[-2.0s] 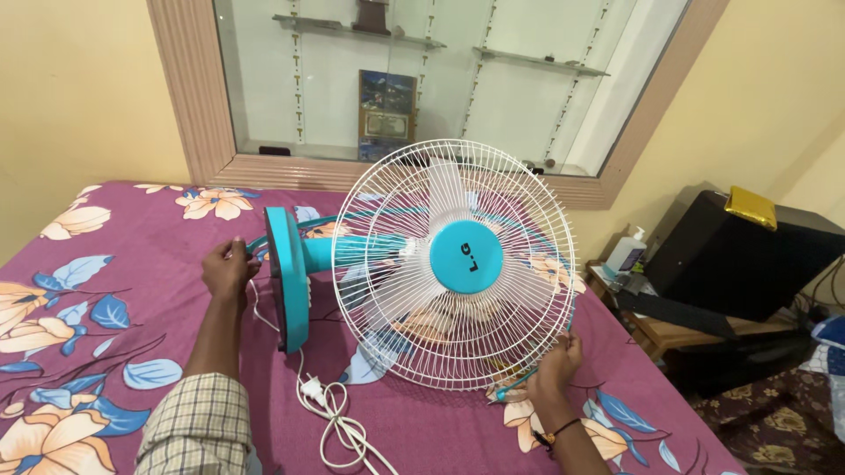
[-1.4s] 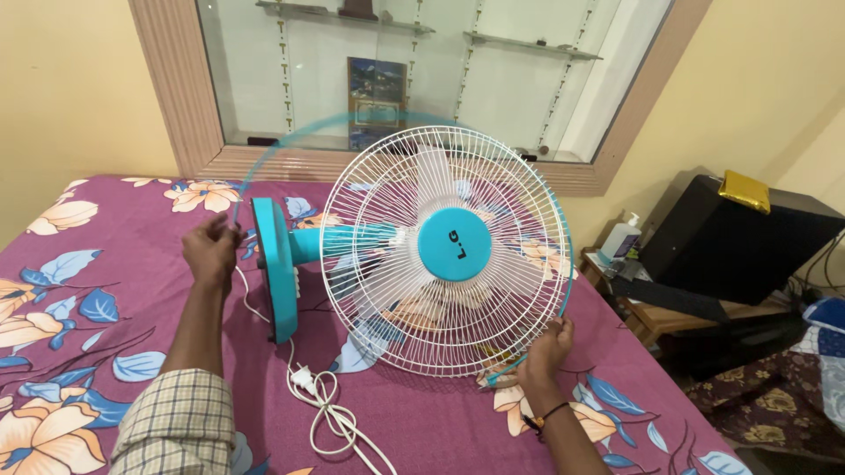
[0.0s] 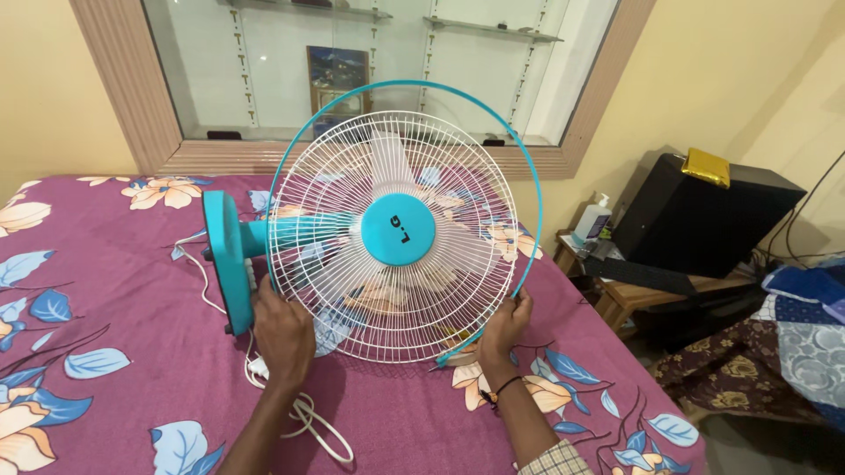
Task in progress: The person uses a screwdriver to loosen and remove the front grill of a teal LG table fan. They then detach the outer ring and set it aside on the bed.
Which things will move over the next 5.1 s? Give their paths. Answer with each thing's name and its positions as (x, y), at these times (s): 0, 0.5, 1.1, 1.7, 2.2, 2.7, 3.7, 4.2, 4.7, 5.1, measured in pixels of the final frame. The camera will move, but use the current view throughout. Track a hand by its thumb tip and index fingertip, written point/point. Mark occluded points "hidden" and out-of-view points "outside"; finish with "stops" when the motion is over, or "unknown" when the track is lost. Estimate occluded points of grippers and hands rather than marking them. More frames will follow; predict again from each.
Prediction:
teal plastic grill ring: (405, 218) (404, 205) (398, 233) (397, 216) (393, 244) stops
left hand: (289, 303)/(263, 279) (287, 307)/(272, 290) (283, 304)/(268, 284) (286, 306)/(279, 280) (284, 304)/(284, 284) (281, 298)/(284, 285) (286, 295)/(279, 281) (283, 295)/(287, 291) (285, 294)/(275, 277) (282, 296)/(275, 284)
right hand: (510, 300)/(515, 284) (509, 299)/(513, 274) (513, 287)/(506, 295) (505, 295)/(510, 273) (508, 291)/(504, 286) (506, 292)/(507, 276) (508, 284)/(504, 283) (506, 286)/(510, 267) (505, 289)/(506, 274) (504, 292)/(506, 275)

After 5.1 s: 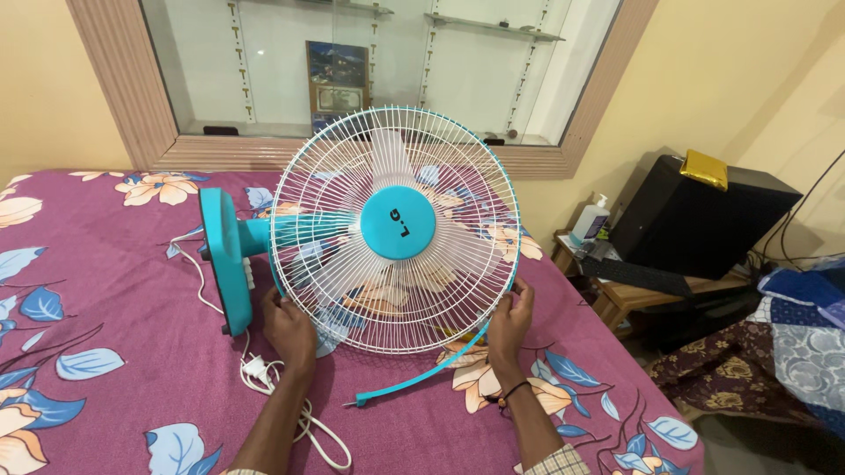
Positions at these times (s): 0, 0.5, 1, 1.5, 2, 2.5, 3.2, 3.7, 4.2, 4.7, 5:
left hand: (283, 295)/(275, 283) (282, 296)/(274, 276) (285, 296)/(278, 278) (285, 293)/(283, 283) (285, 291)/(284, 287) (281, 284)/(281, 281) (272, 275)/(277, 271) (268, 274)/(274, 277) (267, 274)/(265, 257) (268, 272)/(272, 266) (266, 268)/(277, 283)

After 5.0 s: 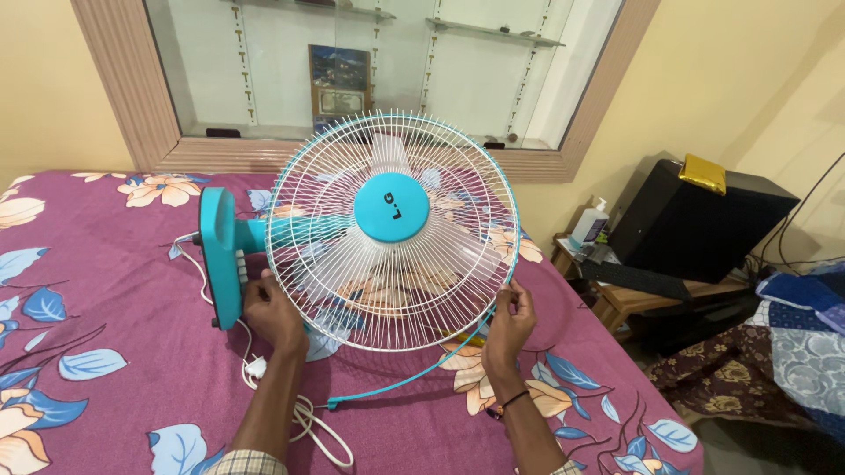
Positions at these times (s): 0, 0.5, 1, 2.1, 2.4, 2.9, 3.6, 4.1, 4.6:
teal plastic grill ring: (392, 251) (393, 254) (393, 249) (394, 251) (390, 243) (395, 243) (392, 223) (393, 216) (390, 215)
teal LG table fan with white grill: (368, 228) (369, 230) (369, 226) (370, 227) (367, 219) (373, 222) (372, 218) (373, 212) (372, 210)
left hand: (266, 271)/(277, 287) (255, 270)/(270, 279) (256, 274)/(271, 279) (280, 292)/(279, 289) (285, 292)/(281, 274) (331, 387)/(281, 284) (317, 315)/(286, 275) (305, 299)/(291, 278) (301, 287)/(287, 270)
right hand: (503, 288)/(503, 276) (502, 286)/(500, 280) (502, 284)/(498, 280) (505, 284)/(499, 279) (497, 283)/(500, 267) (502, 277)/(505, 263) (496, 275)/(498, 262) (491, 271)/(497, 255) (487, 271)/(494, 255)

